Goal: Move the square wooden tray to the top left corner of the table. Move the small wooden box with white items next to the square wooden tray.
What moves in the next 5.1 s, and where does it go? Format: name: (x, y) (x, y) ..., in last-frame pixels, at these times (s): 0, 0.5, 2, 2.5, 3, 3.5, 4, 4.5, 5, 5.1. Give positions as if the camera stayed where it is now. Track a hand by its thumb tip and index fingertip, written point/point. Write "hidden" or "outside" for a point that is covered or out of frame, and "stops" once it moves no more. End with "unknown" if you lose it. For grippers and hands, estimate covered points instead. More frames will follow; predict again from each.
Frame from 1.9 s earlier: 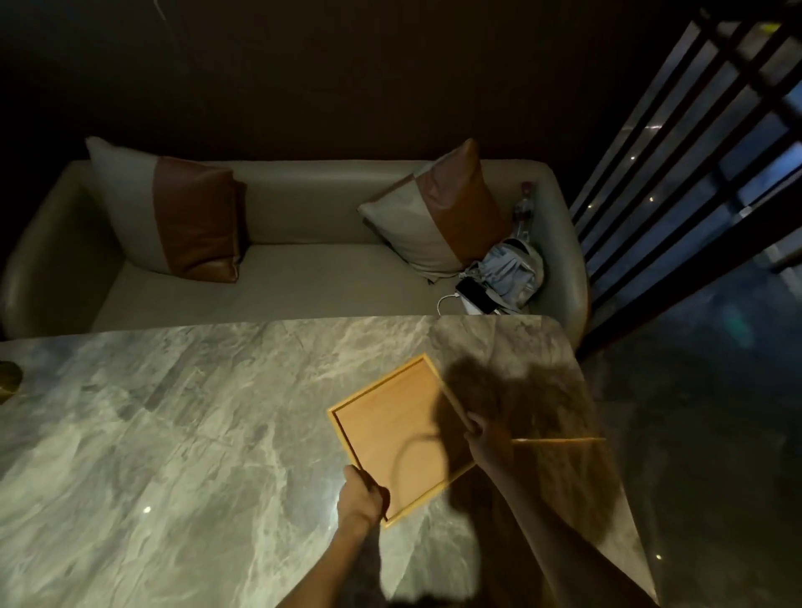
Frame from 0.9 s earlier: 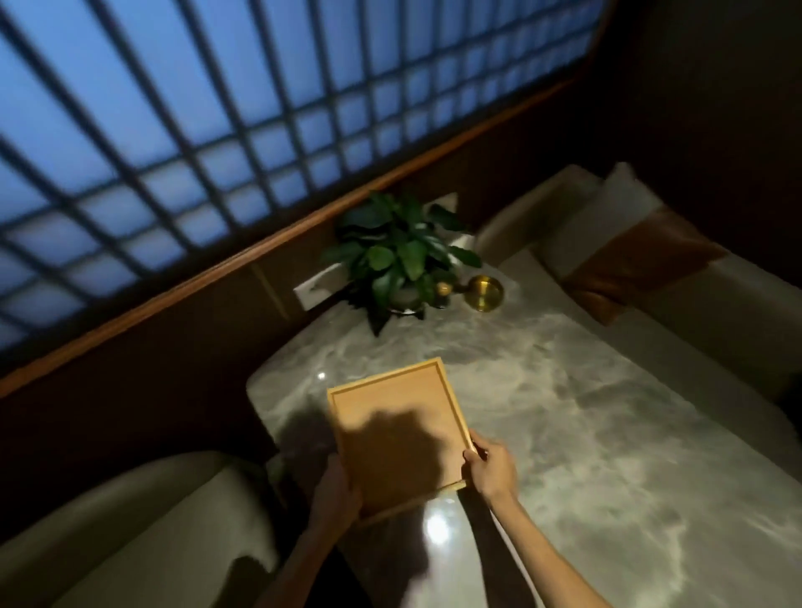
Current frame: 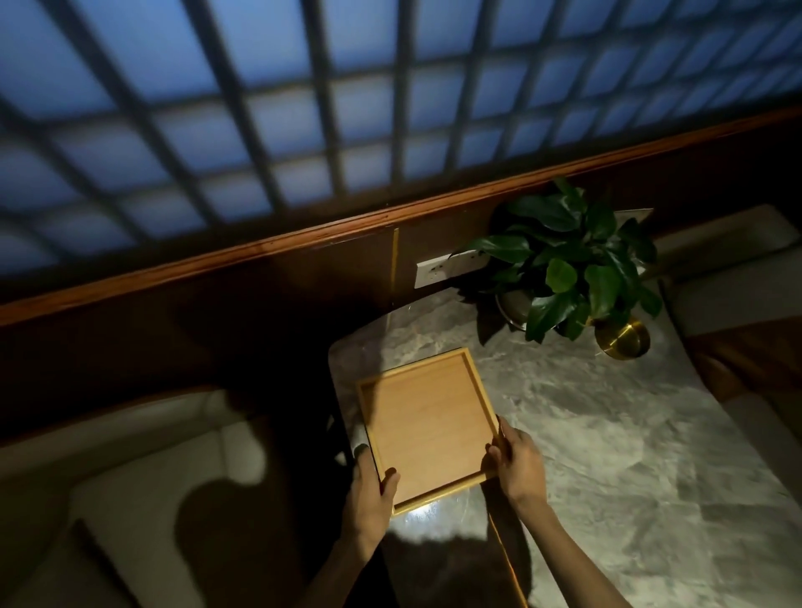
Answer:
square wooden tray: (429, 429) (433, 406) (452, 338) stops
left hand: (396, 475)/(370, 451) (395, 451)/(374, 420) (425, 397)/(410, 345) (425, 394)/(396, 336) (408, 364)/(394, 341) (429, 390)/(428, 395) outside outside outside outside
right hand: (498, 449)/(497, 419) (508, 420)/(501, 403) (476, 392)/(487, 363) (475, 384)/(511, 359) (497, 366)/(500, 367) (515, 408)/(504, 403) outside outside outside outside

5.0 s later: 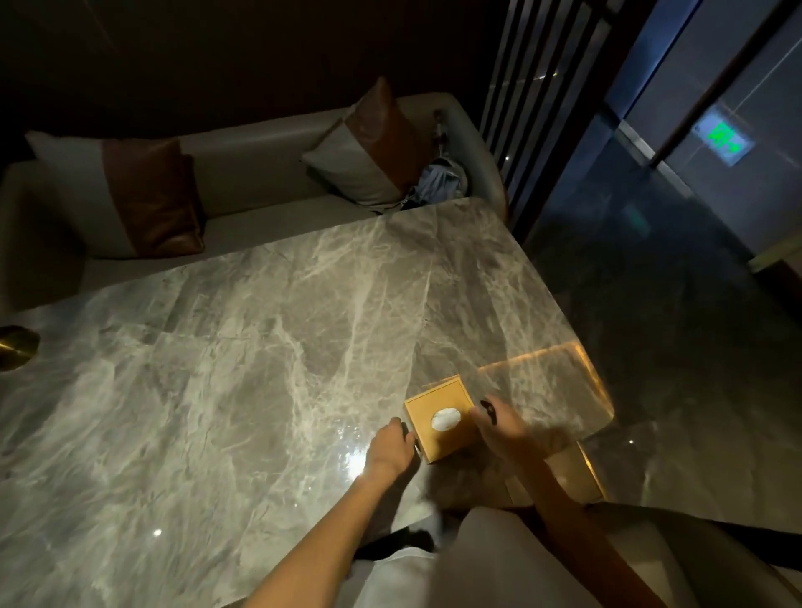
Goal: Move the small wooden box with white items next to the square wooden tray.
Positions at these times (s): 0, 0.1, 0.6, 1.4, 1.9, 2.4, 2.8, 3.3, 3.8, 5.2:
small wooden tissue box: (444, 420) (444, 419) (289, 425) outside outside outside outside outside outside outside
left hand: (413, 433)/(402, 433) (426, 436)/(416, 433) (272, 450)/(274, 439) outside outside outside outside outside outside outside
right hand: (471, 412)/(482, 400) (463, 412)/(469, 404) (307, 428)/(307, 402) outside outside outside outside outside outside outside

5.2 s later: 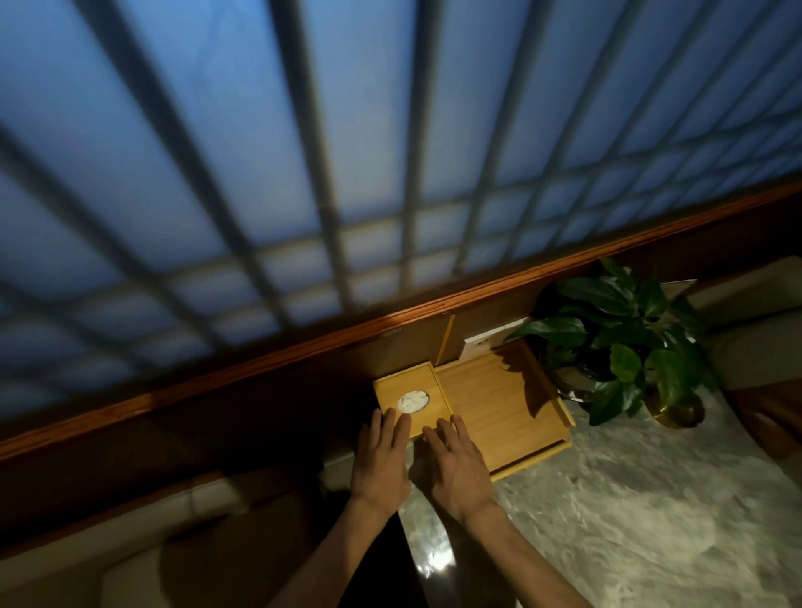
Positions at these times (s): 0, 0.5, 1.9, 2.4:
left hand: (404, 463)/(404, 412) (407, 443)/(396, 404) (399, 429)/(388, 410) (437, 471)/(424, 424)
right hand: (423, 474)/(428, 423) (495, 447)/(517, 424) (519, 456)/(508, 452) (481, 486)/(498, 451)

